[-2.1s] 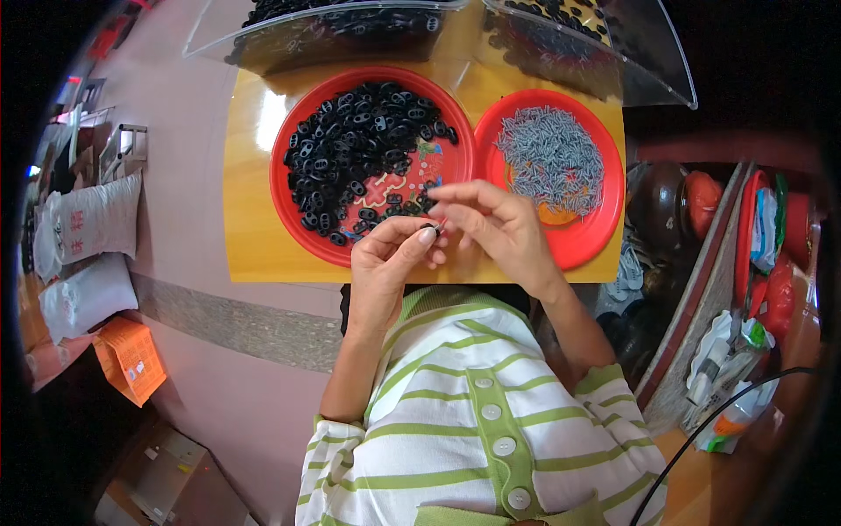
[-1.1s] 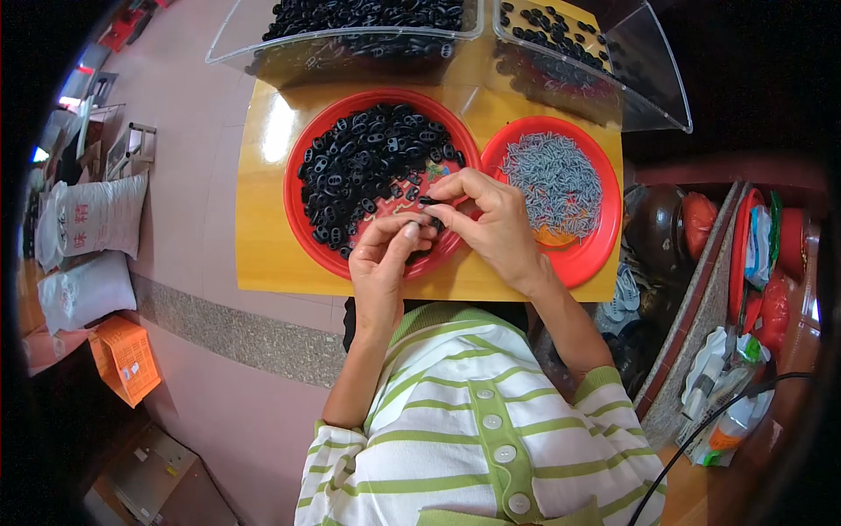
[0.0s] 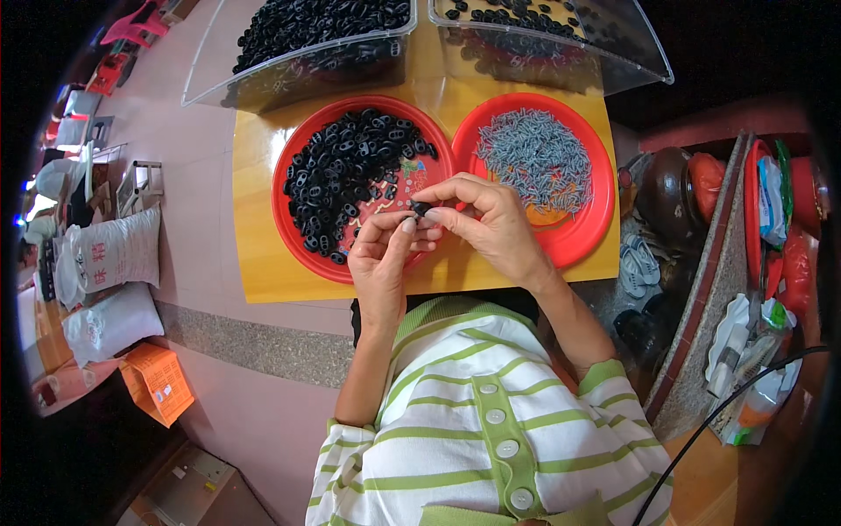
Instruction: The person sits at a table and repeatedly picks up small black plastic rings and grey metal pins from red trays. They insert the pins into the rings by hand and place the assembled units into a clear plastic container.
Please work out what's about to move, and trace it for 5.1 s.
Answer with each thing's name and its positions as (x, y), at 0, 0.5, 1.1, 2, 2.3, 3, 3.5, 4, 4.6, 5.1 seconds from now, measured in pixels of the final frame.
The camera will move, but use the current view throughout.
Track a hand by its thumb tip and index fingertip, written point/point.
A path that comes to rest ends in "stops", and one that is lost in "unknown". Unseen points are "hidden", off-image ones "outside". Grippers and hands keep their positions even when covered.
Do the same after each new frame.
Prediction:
black plastic oval ring: (417, 216) (418, 218) (423, 216) (447, 208) (457, 212) (458, 231) (483, 144) hidden hidden hidden
black plastic oval cap: (420, 208) (419, 211) (424, 213) (448, 205) (458, 210) (460, 231) (483, 144) hidden hidden hidden
left hand: (408, 223)/(412, 216) (410, 224)/(415, 219) (419, 227)/(428, 222) (437, 213)/(445, 211) (446, 221)/(452, 196) (445, 238)/(449, 220) (386, 200)/(397, 166) (426, 161)/(424, 145) (431, 173)/(427, 156) (438, 197)/(432, 192)
right hand: (435, 215)/(426, 199) (435, 215)/(421, 204) (443, 220)/(430, 209) (450, 224)/(448, 195) (456, 228)/(461, 209) (448, 248)/(456, 228) (489, 160)/(487, 143) (577, 66)/(576, 50) (506, 212)/(509, 205) (501, 204)/(505, 200)

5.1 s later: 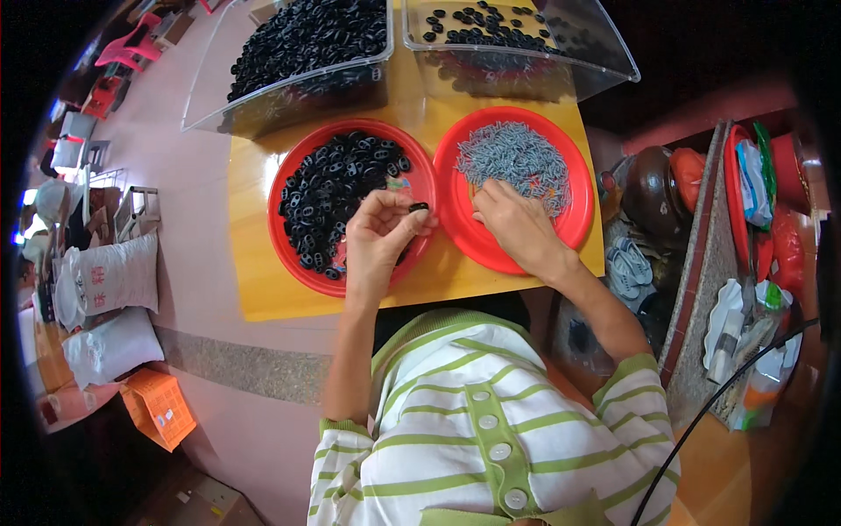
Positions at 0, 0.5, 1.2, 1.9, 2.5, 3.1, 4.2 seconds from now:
black plastic oval ring: (419, 206) (421, 223) (408, 208) (415, 206) stops
grey metal pin: hidden (480, 205) (488, 218) (483, 219) (475, 223) stops
left hand: (421, 210)/(415, 206) (415, 233)/(419, 215) (398, 221)/(398, 207) (451, 231)/(450, 213) (470, 234)/(470, 229) (463, 229)/(465, 225) (467, 234)/(469, 230)
right hand: (483, 213)/(486, 209) (493, 208)/(485, 203) (501, 219)/(494, 216) (494, 217)/(486, 214) (489, 226)/(482, 222) (484, 230)/(484, 221) (485, 232)/(487, 224)

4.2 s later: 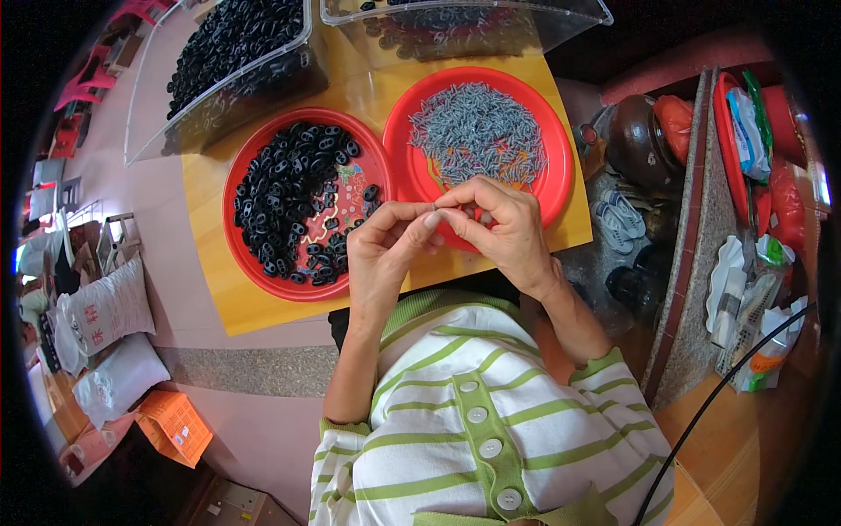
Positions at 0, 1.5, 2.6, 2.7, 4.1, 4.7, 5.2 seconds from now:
black plastic oval ring: hidden (403, 223) hidden hidden (400, 225) (383, 226) (363, 228)
grey metal pin: (435, 208) (411, 227) hidden hidden (404, 223) (388, 225) hidden
left hand: (430, 218)/(433, 212) (394, 228)/(395, 222) (411, 219)/(410, 202) (408, 218)/(407, 201) (393, 230)/(402, 222) (375, 230)/(387, 226) (361, 233)/(369, 228)
right hand: (450, 213)/(451, 203) (428, 226)/(427, 217) (444, 213)/(440, 205) (446, 211)/(441, 203) (419, 223)/(417, 217) (401, 225)/(397, 218) (382, 201)/(384, 191)

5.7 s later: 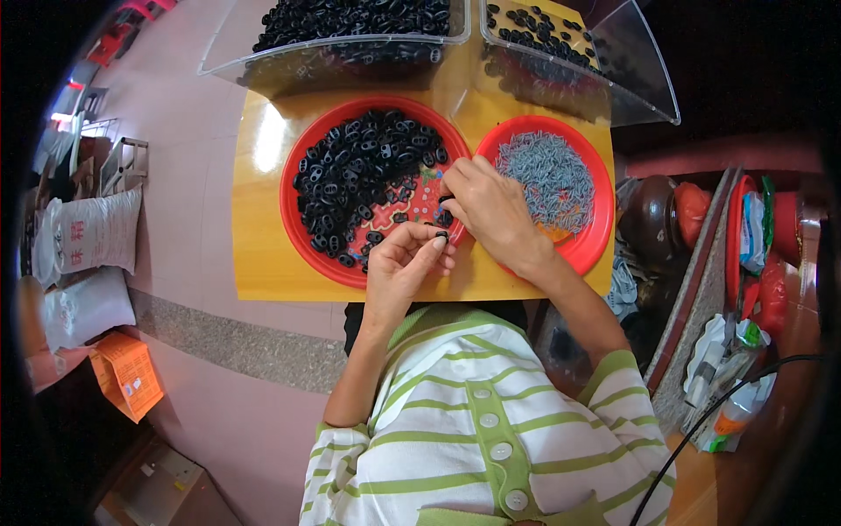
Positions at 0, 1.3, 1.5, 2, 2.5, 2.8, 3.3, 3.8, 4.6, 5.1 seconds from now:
black plastic oval ring: (447, 200) (486, 212) (483, 213) (477, 218) (470, 218) (469, 221) (482, 226) (480, 235) (606, 38) hidden
black plastic oval ring: (442, 235) (461, 222) (461, 221) (464, 221) (466, 221) (466, 223) (480, 227) (478, 236) (605, 38) hidden
left hand: (437, 240)/(442, 237) (458, 228)/(460, 224) (458, 226)/(459, 223) (461, 230)/(462, 220) (462, 231)/(466, 224) (449, 222)/(458, 225) (469, 233)/(474, 207) (469, 243)/(472, 228) (429, 165)/(429, 152) (430, 172)/(427, 156)
right hand: (450, 203)/(456, 190) (502, 217)/(487, 204) (500, 219)/(484, 206) (490, 224)/(481, 211) (483, 229)/(478, 219) (478, 237)/(480, 214) (486, 244)/(488, 222) (487, 246)/(482, 233) (613, 60)/(620, 34) (522, 241)/(519, 234)

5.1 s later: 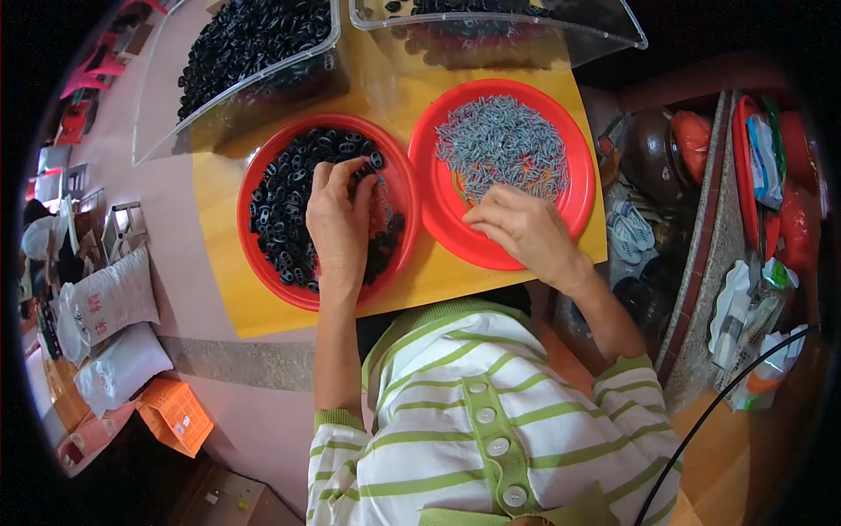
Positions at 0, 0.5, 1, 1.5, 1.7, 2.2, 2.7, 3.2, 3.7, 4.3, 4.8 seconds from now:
black plastic oval ring: hidden hidden hidden hidden hidden (363, 201) (402, 242) (399, 248) (400, 248) (386, 247) (390, 242)
black plastic oval cap: hidden hidden hidden hidden hidden hidden (392, 223) (392, 223) (392, 223) (392, 223) (370, 190)
left hand: (370, 179)/(362, 164) (374, 202)/(364, 191) (350, 202)/(345, 190) (357, 206)/(349, 192) (354, 205)/(344, 192) (364, 214)/(358, 207) (396, 248)/(398, 234) (397, 255)/(404, 239) (394, 254)/(408, 244) (381, 252)/(393, 242) (382, 250)/(392, 239)
right hand: (485, 227)/(481, 220) (484, 225)/(482, 220) (491, 233)/(484, 221) (474, 240)/(475, 234) (470, 243)/(471, 238) (464, 244)/(462, 235) (431, 237)/(425, 231) (423, 236)/(414, 228) (418, 244)/(414, 239) (404, 236)/(399, 224) (372, 198)/(377, 184)

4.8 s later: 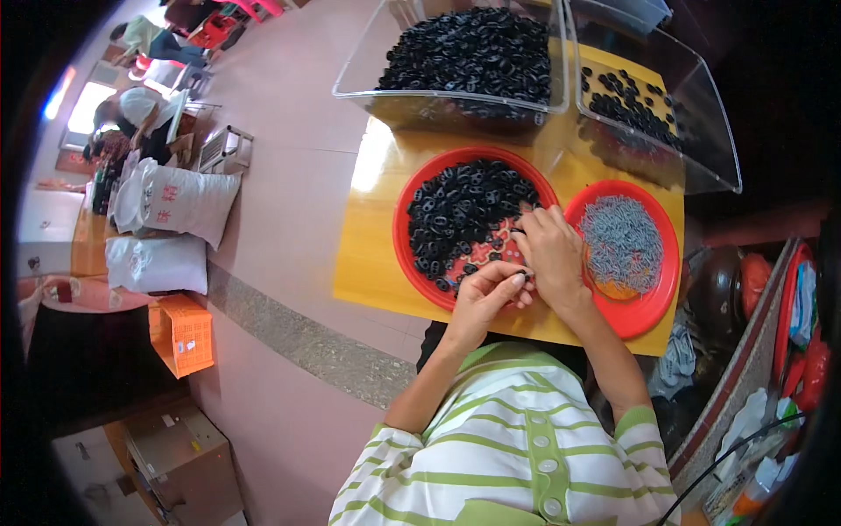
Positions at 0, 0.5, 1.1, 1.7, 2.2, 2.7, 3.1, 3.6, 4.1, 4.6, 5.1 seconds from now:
black plastic oval ring: (524, 275) (523, 272) (535, 270) (541, 272) (539, 273) (542, 271) (546, 270) (543, 268) (567, 280) (565, 291) (643, 188)
black plastic oval cap: (518, 230) (533, 256) (555, 261) (557, 266) (553, 268) (547, 267) (546, 268) (542, 265) (568, 277) (564, 291) (642, 188)
left hand: (517, 278)/(526, 273) (518, 276)/(527, 270) (529, 274)/(536, 268) (538, 277)/(544, 271) (536, 278)/(542, 269) (538, 276)/(545, 268) (538, 272)/(548, 269) (531, 266)/(540, 265) (559, 285)/(570, 265) (552, 290)/(561, 282) (517, 239)/(519, 225)
right hand: (518, 237)/(527, 228) (542, 258)/(537, 249) (572, 265)/(560, 254) (570, 274)/(564, 259) (565, 275)/(560, 261) (561, 275)/(556, 262) (558, 278)/(556, 264) (549, 281)/(557, 258) (568, 293)/(574, 279) (561, 301)/(564, 289) (641, 200)/(648, 183)

